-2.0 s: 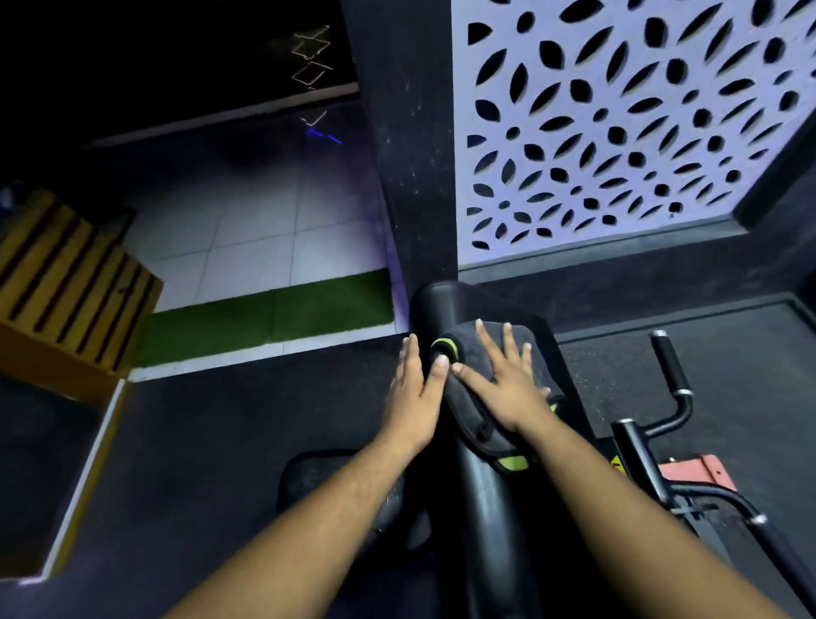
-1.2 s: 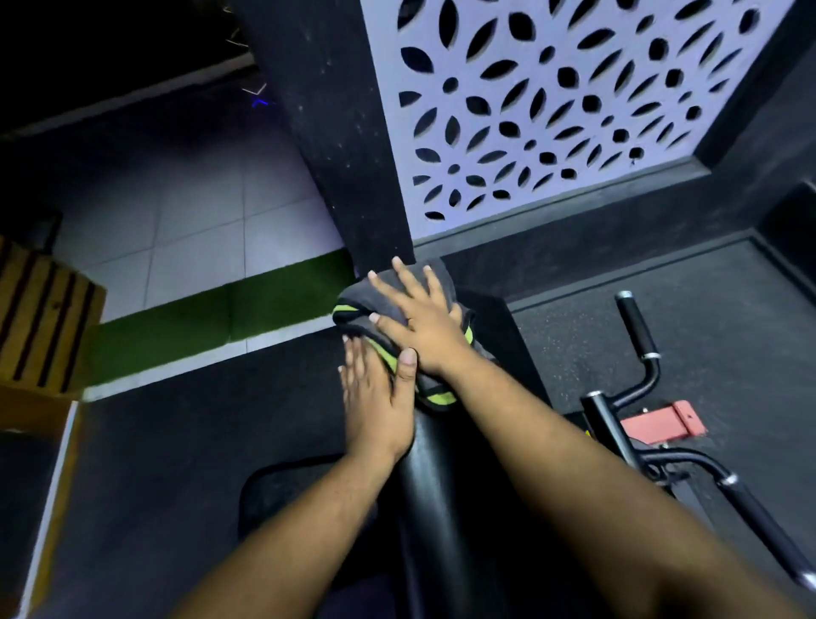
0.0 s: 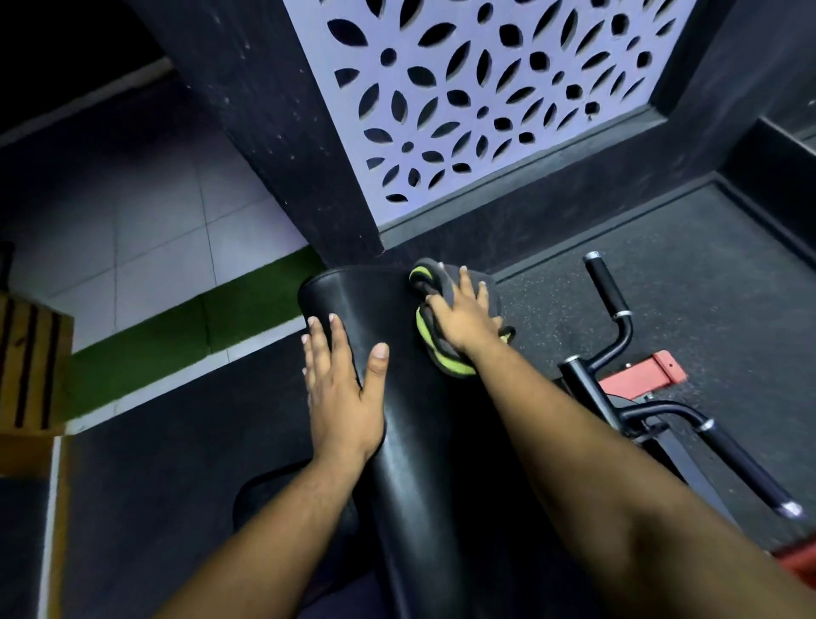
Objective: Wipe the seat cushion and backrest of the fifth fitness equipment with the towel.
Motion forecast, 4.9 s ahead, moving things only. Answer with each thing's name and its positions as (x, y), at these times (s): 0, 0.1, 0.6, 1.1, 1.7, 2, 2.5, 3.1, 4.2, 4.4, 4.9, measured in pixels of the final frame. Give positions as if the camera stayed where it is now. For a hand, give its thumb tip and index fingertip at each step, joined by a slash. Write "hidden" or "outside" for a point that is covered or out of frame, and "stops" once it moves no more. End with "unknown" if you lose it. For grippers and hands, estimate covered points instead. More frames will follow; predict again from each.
gray towel with lime-green lining: (455, 319) (458, 350) (466, 358) (423, 342) (507, 422) (494, 382) (459, 370) (480, 459) outside (584, 534) (536, 455)
left hand: (378, 348)/(332, 314) (378, 347)/(332, 314) (374, 347)/(331, 313) (361, 350)/(329, 315) (383, 357)/(331, 313) (420, 385)/(373, 325) (423, 395)/(382, 336) (421, 424)/(394, 355) (506, 616)/(492, 498) (507, 611)/(493, 497) (500, 602)/(489, 496)
right hand: (427, 297)/(438, 268) (436, 340)/(439, 298) (444, 347)/(450, 307) (384, 330)/(397, 285) (485, 408)/(494, 361) (475, 357)/(485, 322) (421, 341)/(440, 303) (440, 445)/(454, 385) (507, 615)/(526, 539) (569, 503)/(585, 463) (515, 433)/(524, 388)

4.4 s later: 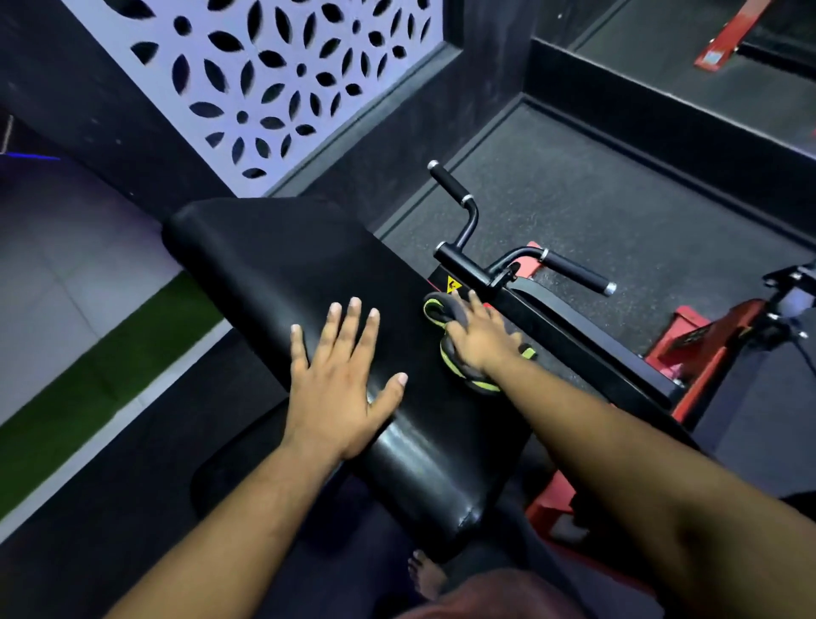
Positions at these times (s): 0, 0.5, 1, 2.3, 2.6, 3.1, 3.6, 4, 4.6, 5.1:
gray towel with lime-green lining: (469, 342) (417, 302) (492, 402) (306, 345) (303, 349) (263, 339) (189, 304) (214, 325) (221, 333) (262, 368)
left hand: (399, 370)/(371, 309) (398, 374)/(372, 315) (396, 374)/(371, 310) (226, 306)/(281, 260) (225, 304)/(279, 263) (186, 288)/(266, 261) (169, 279)/(235, 261) (166, 296)/(222, 295) (167, 299)/(224, 295) (176, 347)/(259, 348)
right hand: (450, 323)/(456, 294) (395, 289)/(392, 257) (470, 389)/(481, 357) (236, 323)/(309, 284) (245, 306)/(322, 284) (236, 296)/(280, 304) (194, 275)/(216, 319) (221, 324)/(230, 359) (221, 329)/(232, 380) (275, 336)/(280, 400)

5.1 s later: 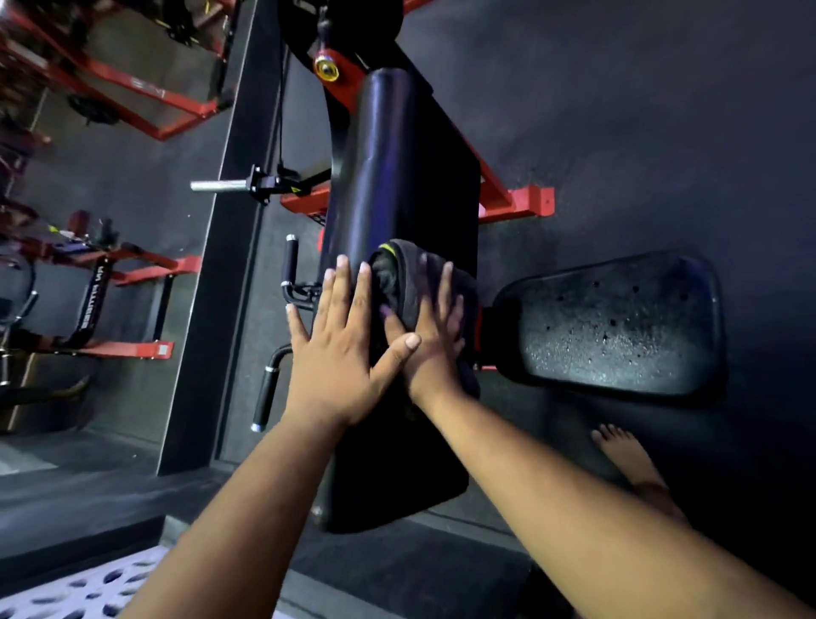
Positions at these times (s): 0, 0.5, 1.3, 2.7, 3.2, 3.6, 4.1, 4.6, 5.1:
gray towel with lime-green lining: (421, 306) (426, 133) (467, 174) (377, 135) (343, 354) (327, 529) (569, 587) (745, 445) (711, 310)
left hand: (408, 333)/(359, 264) (430, 175)/(383, 124) (429, 174)/(383, 125) (356, 289)/(301, 264) (285, 477)/(265, 444) (300, 582)/(339, 537) outside (707, 482)/(654, 450) (695, 350)/(669, 367)
right hand: (377, 307)/(424, 259) (408, 114)/(427, 81) (458, 161)/(474, 149) (329, 185)/(333, 160) (314, 423)/(297, 367) (329, 604)/(302, 534) (576, 535)/(524, 384) (730, 386)/(700, 341) (685, 266)/(678, 229)

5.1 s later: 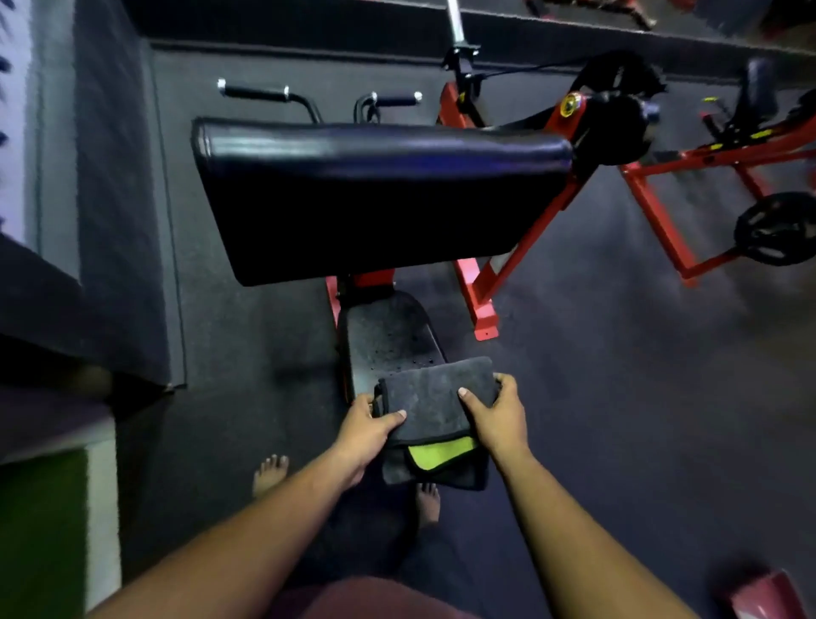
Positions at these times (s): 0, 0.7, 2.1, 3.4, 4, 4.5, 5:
gray towel with lime-green lining: (435, 415) (438, 397) (444, 392) (379, 319) (402, 315) (422, 353) (428, 375)
left hand: (405, 413)/(388, 403) (392, 392)/(373, 365) (393, 391)/(370, 364) (393, 393)/(370, 368) (393, 394)/(370, 364) (393, 396)/(371, 366) (383, 398)/(365, 370)
right hand: (462, 390)/(485, 382) (408, 394)/(418, 358) (427, 406)/(420, 371) (342, 335)/(325, 315) (357, 333)/(343, 305) (399, 360)/(399, 322) (405, 390)/(397, 352)

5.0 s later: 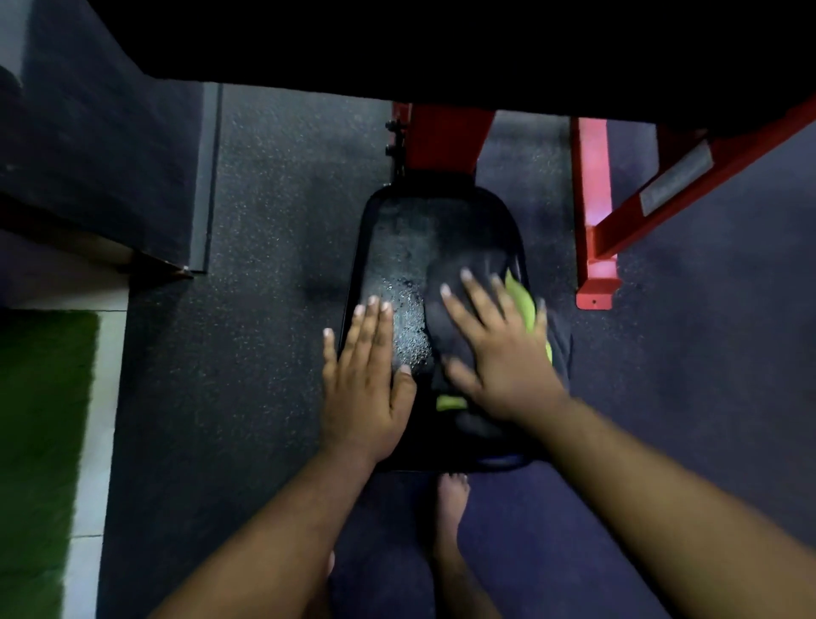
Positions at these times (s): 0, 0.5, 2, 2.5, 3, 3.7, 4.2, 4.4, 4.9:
gray towel with lime-green lining: (495, 347) (414, 379) (493, 309) (477, 247) (483, 244) (437, 286) (518, 430) (570, 482) outside
left hand: (401, 367)/(381, 308) (298, 375)/(272, 327) (418, 367)/(390, 304) (417, 368)/(389, 305) (417, 370)/(389, 304) (333, 360)/(302, 307) (391, 453)/(362, 385) (406, 488)/(371, 412) outside
right hand: (445, 362)/(448, 290) (333, 423)/(329, 347) (465, 276)/(488, 222) (426, 242)/(419, 188) (453, 232)/(466, 183) (353, 291)/(367, 229) (492, 499)/(459, 423) (512, 514)/(534, 427) outside

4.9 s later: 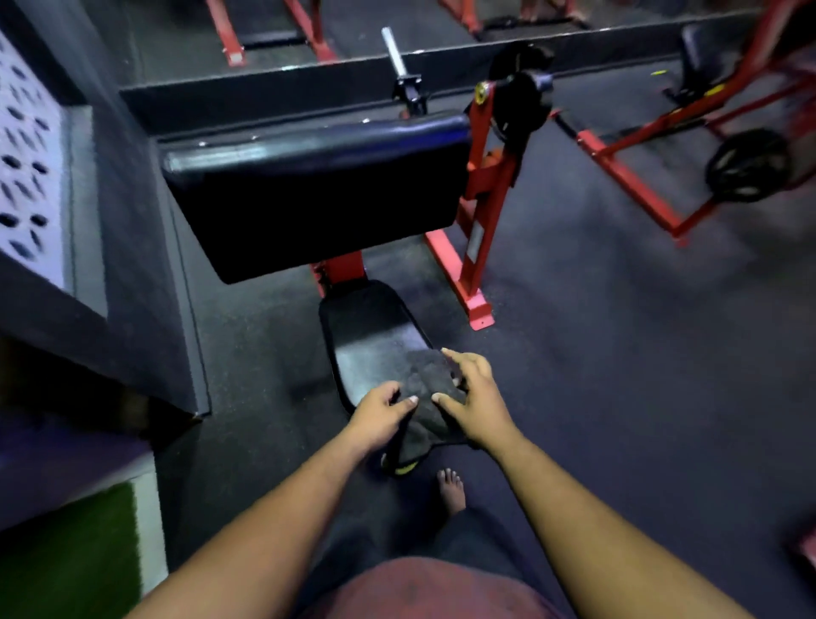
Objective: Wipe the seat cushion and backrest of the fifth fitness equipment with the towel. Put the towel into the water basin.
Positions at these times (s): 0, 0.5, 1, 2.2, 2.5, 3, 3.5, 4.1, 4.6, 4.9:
gray towel with lime-green lining: (427, 402) (557, 473) outside outside outside outside outside outside outside outside
left hand: (421, 399)/(415, 403) (556, 448)/(563, 453) outside outside outside outside outside outside outside outside
right hand: (435, 401)/(441, 353) (581, 449)/(571, 441) outside outside outside outside outside outside outside outside

